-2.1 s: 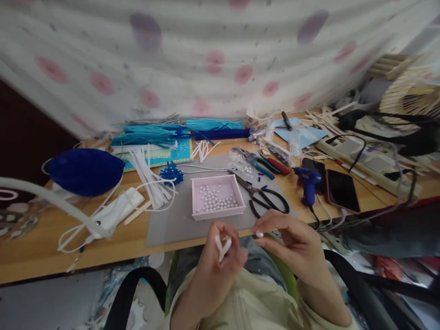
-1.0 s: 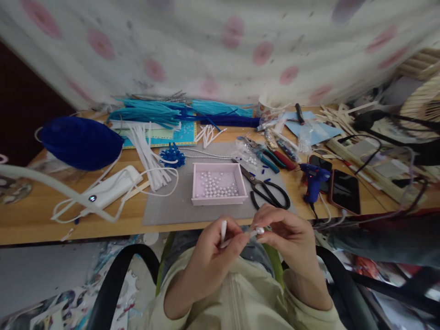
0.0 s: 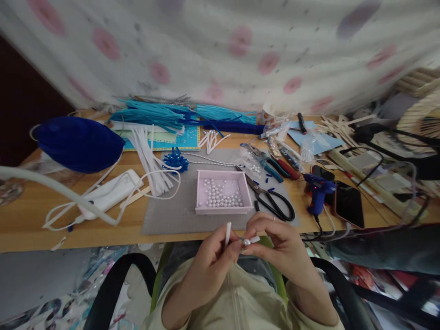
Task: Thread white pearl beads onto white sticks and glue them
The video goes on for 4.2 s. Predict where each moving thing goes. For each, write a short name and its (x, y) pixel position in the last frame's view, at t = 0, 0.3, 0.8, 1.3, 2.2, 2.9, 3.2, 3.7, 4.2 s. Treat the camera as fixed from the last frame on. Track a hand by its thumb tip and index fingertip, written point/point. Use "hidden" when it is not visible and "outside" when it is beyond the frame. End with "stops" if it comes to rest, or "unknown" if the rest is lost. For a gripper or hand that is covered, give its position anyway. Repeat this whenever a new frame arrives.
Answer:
bent white pipe cleaner stick: (232, 238) (216, 231) (203, 236) (239, 248) (248, 260) (249, 259) (248, 258) (239, 261) (230, 241)
white pearl bead: (247, 242) (225, 233) (213, 241) (242, 270) (255, 278) (253, 277) (252, 275) (253, 270) (240, 248)
white pearl bead: hidden hidden (223, 187) (249, 228) (264, 243) (264, 240) (259, 241) (245, 244) (228, 230)
left hand: (241, 238)/(238, 253) (215, 224)/(226, 241) (198, 219)/(209, 235) (240, 247)/(239, 265) (249, 252)/(248, 273) (250, 253)/(247, 272) (248, 253)/(247, 272) (248, 250)/(241, 254) (234, 230)/(237, 233)
right hand: (243, 251)/(246, 243) (231, 195)/(226, 195) (221, 190)/(222, 189) (247, 243)/(247, 228) (275, 258)/(261, 244) (273, 249)/(260, 236) (269, 249)/(255, 236) (247, 252)/(243, 241) (268, 204)/(262, 218)

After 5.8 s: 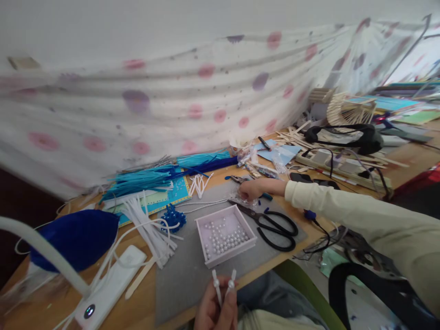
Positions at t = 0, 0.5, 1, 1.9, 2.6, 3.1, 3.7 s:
bent white pipe cleaner stick: hidden hidden (229, 306) (245, 309) (254, 312) (251, 303) (253, 313)
white pearl bead: hidden hidden (236, 295) (246, 306) (254, 309) stops
small white pearl bead: hidden hidden (251, 242) hidden (252, 288) stops
right hand: (241, 204)/(242, 202) (238, 169)/(241, 172) (249, 234)/(255, 250) unknown

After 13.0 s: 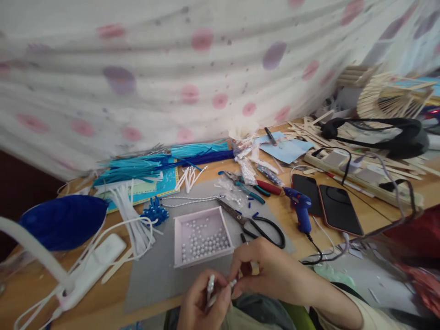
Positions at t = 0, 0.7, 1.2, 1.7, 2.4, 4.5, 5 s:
bent white pipe cleaner stick: (210, 297) (204, 301) (206, 302) (206, 306) (209, 307) (217, 289) (219, 289)
white pearl bead: (210, 289) (201, 292) (204, 293) (208, 297) (211, 297) hidden hidden
small white pearl bead: (211, 283) (202, 286) (206, 285) (211, 291) (214, 291) hidden hidden
small white pearl bead: (233, 283) (226, 282) (226, 283) (231, 290) (233, 293) (230, 286) (226, 279)
left hand: (228, 280)/(226, 291) (221, 287)/(219, 296) (222, 288)/(222, 296) (225, 296)/(227, 298) (228, 293)/(229, 301) unknown
right hand: (229, 296)/(228, 286) (228, 284)/(208, 258) (228, 282)/(207, 253) (241, 286)/(214, 275) (234, 293)/(223, 290) (227, 277)/(236, 283) (220, 279)/(237, 291)

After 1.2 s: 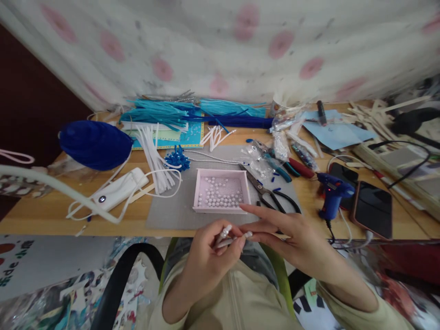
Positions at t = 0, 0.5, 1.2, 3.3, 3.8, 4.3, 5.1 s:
bent white pipe cleaner stick: (224, 242) (224, 244) (225, 246) (234, 236) (237, 236) (232, 230) (209, 237)
white pearl bead: (245, 236) (245, 242) hidden hidden hidden (241, 228) (217, 233)
white pearl bead: (223, 235) (225, 239) (227, 240) hidden hidden (229, 226) (208, 233)
small white pearl bead: (226, 230) (229, 236) (231, 237) hidden hidden (229, 220) (209, 228)
small white pearl bead: (250, 234) (251, 241) (248, 243) (247, 238) (247, 231) (246, 225) (222, 232)
right hand: (250, 234)/(234, 205) (260, 241)/(236, 225) (249, 244)/(239, 239) (245, 230)/(253, 237) (243, 229)/(251, 243) (250, 217)/(255, 235) (225, 223)/(239, 242)

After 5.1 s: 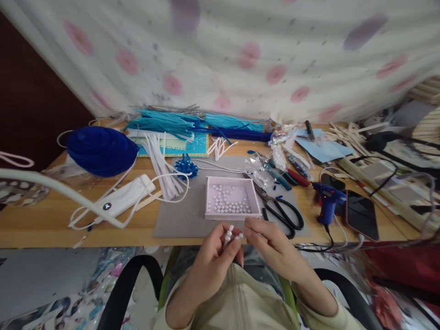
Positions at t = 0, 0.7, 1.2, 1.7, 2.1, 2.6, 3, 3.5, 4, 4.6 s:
bent white pipe cleaner stick: (229, 241) (228, 242) (228, 243) (227, 244) (228, 243) (244, 260) (248, 267) (242, 253) (241, 254) (243, 248)
white pearl bead: (237, 237) (239, 237) (240, 237) (240, 237) (241, 236) (251, 251) (259, 263) (252, 250) (251, 252) hidden
white pearl bead: (228, 237) (225, 239) (226, 239) (223, 241) (225, 240) (239, 245) (243, 247) (239, 237) (238, 237) (242, 242)
small white pearl bead: (229, 233) (227, 234) (227, 235) (225, 236) (226, 234) (241, 241) (245, 242) (241, 233) (240, 233) (245, 239)
small white pearl bead: (241, 236) (242, 234) (244, 234) (244, 232) (245, 232) (255, 248) (264, 261) (256, 248) (255, 250) hidden
left hand: (244, 235)/(240, 237) (242, 235)/(230, 251) (240, 237)/(238, 251) (241, 236)/(236, 250) (240, 236)/(239, 246) (244, 250)/(248, 266) (247, 252)/(252, 273) (241, 241)/(245, 257) (240, 241)/(241, 260) (240, 252)/(246, 267)
right hand: (243, 227)/(257, 246) (250, 227)/(248, 231) (248, 225)/(247, 232) (254, 223)/(247, 229) (256, 220)/(244, 226) (243, 230)/(242, 237) (248, 232)/(247, 240) (245, 225)/(244, 231) (242, 226)/(242, 233) (253, 230)/(250, 244)

